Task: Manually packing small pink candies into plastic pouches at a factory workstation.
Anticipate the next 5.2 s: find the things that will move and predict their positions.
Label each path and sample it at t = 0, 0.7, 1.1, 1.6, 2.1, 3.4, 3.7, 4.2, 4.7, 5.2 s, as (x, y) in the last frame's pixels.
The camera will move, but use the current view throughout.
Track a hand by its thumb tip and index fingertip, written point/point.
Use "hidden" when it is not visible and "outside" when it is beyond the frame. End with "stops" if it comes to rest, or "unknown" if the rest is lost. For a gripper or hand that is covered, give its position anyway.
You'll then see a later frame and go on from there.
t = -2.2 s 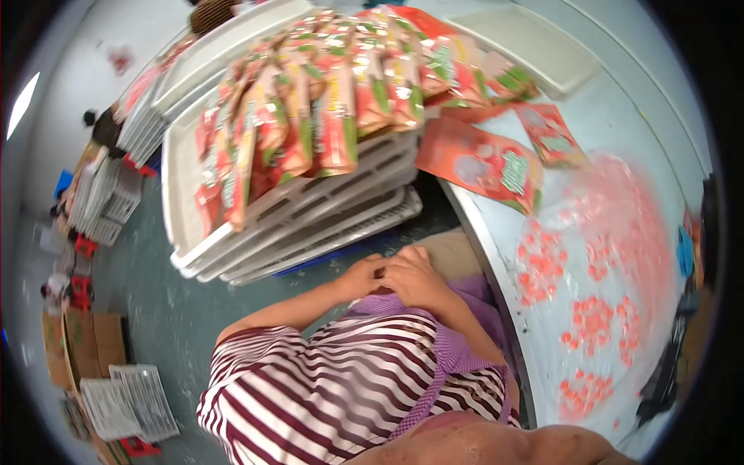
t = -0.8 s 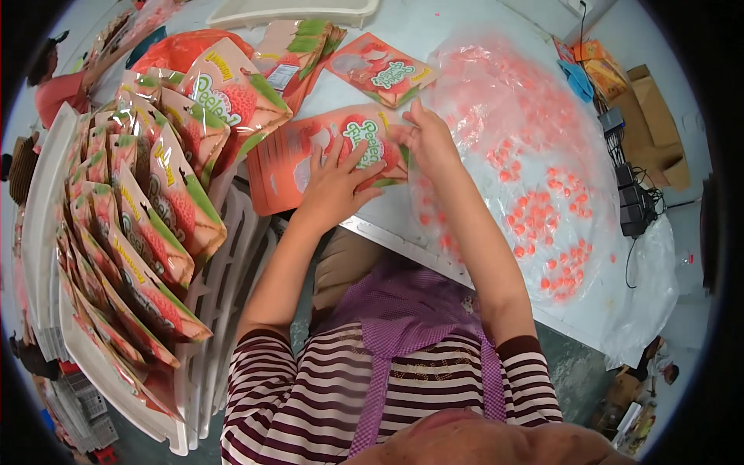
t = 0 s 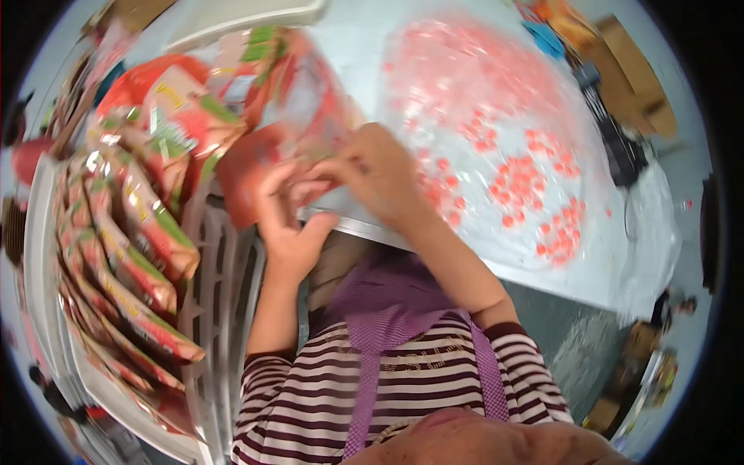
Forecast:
orange-pink candy pouch: (314, 107) (306, 150) (288, 177) (275, 223) (289, 240) (312, 220) (323, 208) (340, 201) stops
handful of wrapped pink candies: (443, 198) (443, 198) (443, 198) (443, 198) (443, 198) (426, 205) (426, 205) hidden hidden hidden
left hand: (322, 205)/(283, 164) (287, 221)/(285, 211) (248, 238)/(231, 224) (279, 285)/(292, 276) (270, 262)/(268, 259) (313, 250)/(314, 238) (326, 237)/(329, 227) (343, 220)/(347, 211) (348, 218)/(354, 208) (345, 218)/(352, 207)
right hand: (331, 164)/(346, 164) (324, 240)/(350, 224) (351, 220)/(341, 171) (324, 257)/(297, 219) (429, 146)/(428, 135) (403, 242)/(411, 186) (401, 244)/(410, 193) (411, 231)/(420, 214) (408, 229)/(420, 225) (406, 233)/(412, 217)

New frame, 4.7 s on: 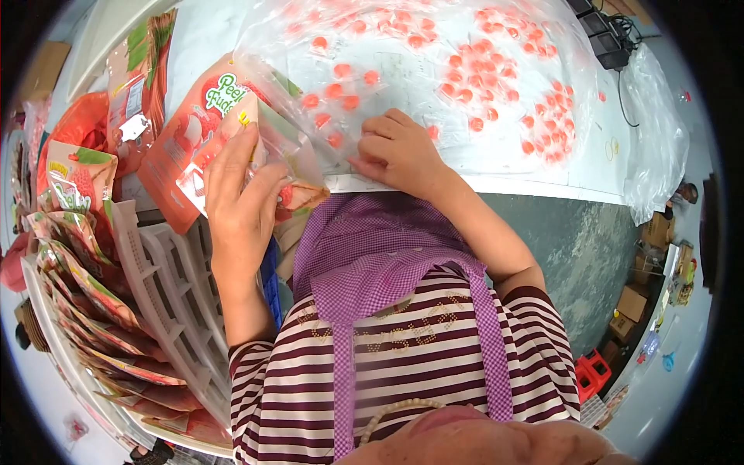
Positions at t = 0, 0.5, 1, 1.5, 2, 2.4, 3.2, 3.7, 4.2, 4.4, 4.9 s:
orange-pink candy pouch: (265, 157) (265, 162) (263, 162) (269, 160) (273, 177) (271, 172) (281, 177) (254, 206) (241, 215) (257, 230) (248, 237)
handful of wrapped pink candies: hidden hidden hidden (329, 116) (307, 123) (295, 125) (298, 126) hidden hidden hidden (272, 237)
left hand: (274, 179)/(273, 167) (272, 180)/(273, 166) (276, 173)/(277, 162) (288, 168)/(293, 158) (286, 153)/(287, 144) (280, 147)/(280, 139) (282, 149)/(285, 144) (231, 172)/(234, 172) (228, 217)/(220, 223) (229, 240)/(232, 235) (212, 260)/(215, 263)
right hand: (358, 162)/(369, 154) (356, 168)/(356, 148) (365, 169)/(363, 159) (319, 90)/(327, 72) (300, 114)/(289, 106) (302, 120)/(289, 122) (304, 75)/(281, 100) (255, 234)/(250, 181) (262, 280)/(265, 233) (280, 305)/(287, 261) (369, 229)/(369, 174)

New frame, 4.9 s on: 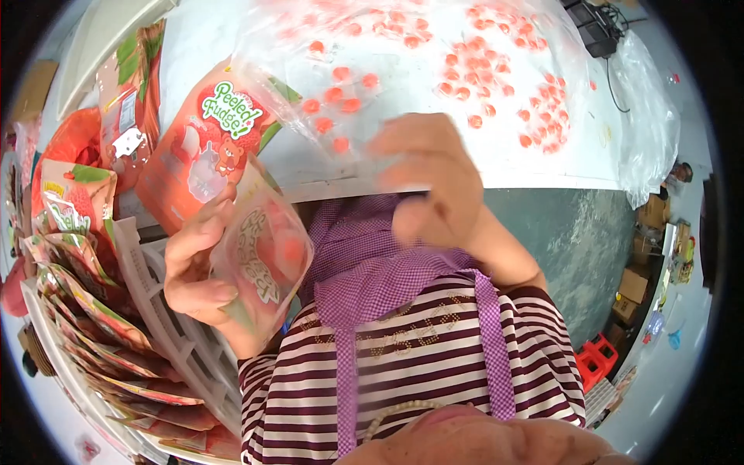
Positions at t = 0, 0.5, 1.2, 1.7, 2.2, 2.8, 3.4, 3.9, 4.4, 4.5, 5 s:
orange-pink candy pouch: (260, 250) (242, 245) (188, 235) (274, 139) (248, 151) (305, 150) (300, 171) (324, 260) (316, 253) (333, 258) (327, 168)
handful of wrapped pink candies: (284, 248) (263, 246) (205, 222) (272, 146) (243, 153) hidden hidden hidden hidden hidden hidden
handful of wrapped pink candies: (337, 103) (337, 103) (367, 84) (391, 69) (361, 138) (308, 62) (301, 139) (309, 208) (315, 248) (317, 257) hidden
left hand: (225, 276)/(227, 279) (212, 276)/(214, 278) (221, 302)/(191, 310) (269, 187)/(281, 167) (249, 199)/(262, 169) (298, 131)/(313, 117) (294, 150)/(311, 142) (330, 242)/(332, 242) (302, 259)/(295, 263) (278, 265)/(279, 267) (297, 221)/(268, 165)
right hand: (385, 234)/(382, 178) (379, 139)/(374, 112) (325, 159)/(329, 132) (379, 61)/(381, 67) (355, 116)/(354, 123) (303, 29)/(303, 32) (328, 141)/(300, 100) (378, 250)/(358, 243) (384, 278)/(344, 235) (380, 182)/(366, 125) (392, 143)/(394, 141)

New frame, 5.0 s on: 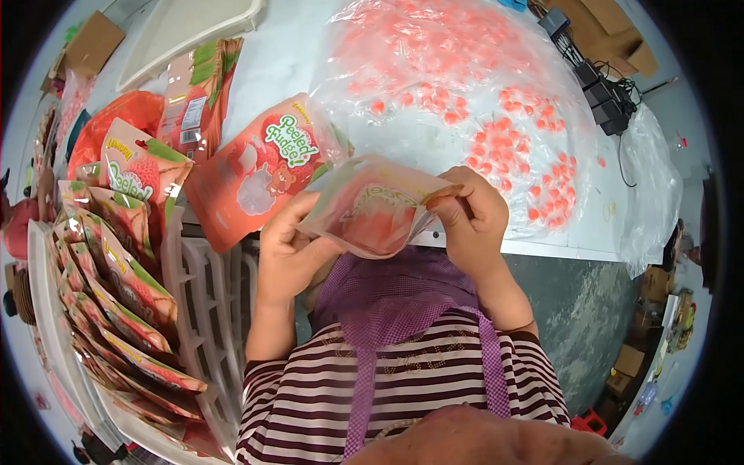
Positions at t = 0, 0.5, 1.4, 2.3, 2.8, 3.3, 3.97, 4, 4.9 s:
orange-pink candy pouch: (374, 209) (369, 219) (381, 305) (94, 458) hidden hidden hidden hidden hidden
orange-pink candy pouch: (258, 170) (258, 170) (258, 170) (258, 170) (258, 170) (263, 165) (261, 181) (263, 185) (321, 191)
left hand: (341, 247)/(327, 197) (325, 225)/(321, 208) (377, 315)/(370, 299) outside/(97, 462) (134, 431)/(111, 433) (308, 195)/(298, 164) (276, 217)/(278, 201) (276, 221)/(278, 206) (328, 242)/(321, 241)
right hand: (427, 199)/(429, 198) (428, 194)/(428, 193) (418, 279)/(408, 278) (473, 287)/(467, 241) (389, 283)/(380, 257) (417, 257)/(417, 238) (372, 226)/(368, 212) (367, 220)/(362, 211) (348, 257)/(365, 243)

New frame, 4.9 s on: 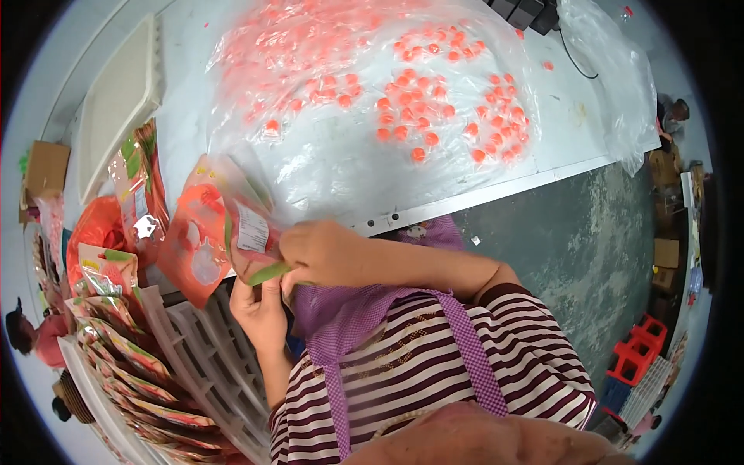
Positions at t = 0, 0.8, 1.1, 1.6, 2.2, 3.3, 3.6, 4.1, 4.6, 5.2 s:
orange-pink candy pouch: (250, 227) (265, 219) (279, 209) (281, 203) (291, 178) (308, 171) (316, 175) (318, 186) (324, 186) (325, 186)
handful of wrapped pink candies: (410, 114) (410, 114) (407, 112) (403, 124) (395, 129) (419, 123) (393, 120) (375, 136) (383, 139) (371, 150)
left hand: (268, 270)/(264, 271) (295, 266)/(287, 260) (297, 245)/(286, 241) (298, 240)/(289, 234) (308, 211)/(299, 197) (339, 178)/(340, 159) (348, 179)/(348, 158) (346, 165)/(343, 160) (356, 166)/(354, 159) (353, 166)/(350, 161)
right hand: (291, 276)/(299, 259) (332, 256)/(349, 231) (379, 176)/(395, 120) (372, 161)/(376, 122) (376, 156)/(378, 136) (397, 121)/(399, 124) (412, 77)/(391, 97) (380, 117)/(365, 127) (379, 135)/(370, 129) (387, 145)/(373, 150)

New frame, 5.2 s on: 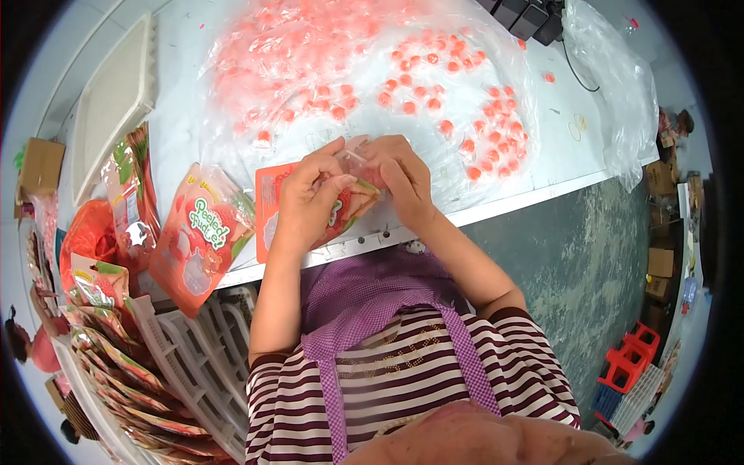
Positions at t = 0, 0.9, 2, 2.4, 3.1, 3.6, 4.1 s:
orange-pink candy pouch: (316, 203) (323, 208) (316, 226) (323, 221) (323, 216) (332, 221) (337, 222)
handful of wrapped pink candies: (365, 165) (361, 176) (337, 184) (328, 187) (330, 202) (338, 213) (342, 217)
handful of wrapped pink candies: (410, 94) (410, 94) (410, 94) (410, 94) (410, 94) (400, 94) (391, 100)
left hand: (346, 182)/(342, 177) (359, 197)/(359, 192) (342, 209)/(338, 204) (320, 204)/(313, 202) (312, 213)/(300, 206) (325, 217)/(315, 208) (335, 224)/(325, 214)
right hand: (381, 162)/(366, 167) (360, 146)/(363, 148) (352, 275)/(335, 214) (334, 277)/(338, 214) (405, 114)/(432, 86) (381, 115)/(413, 79) (374, 110)/(391, 87)

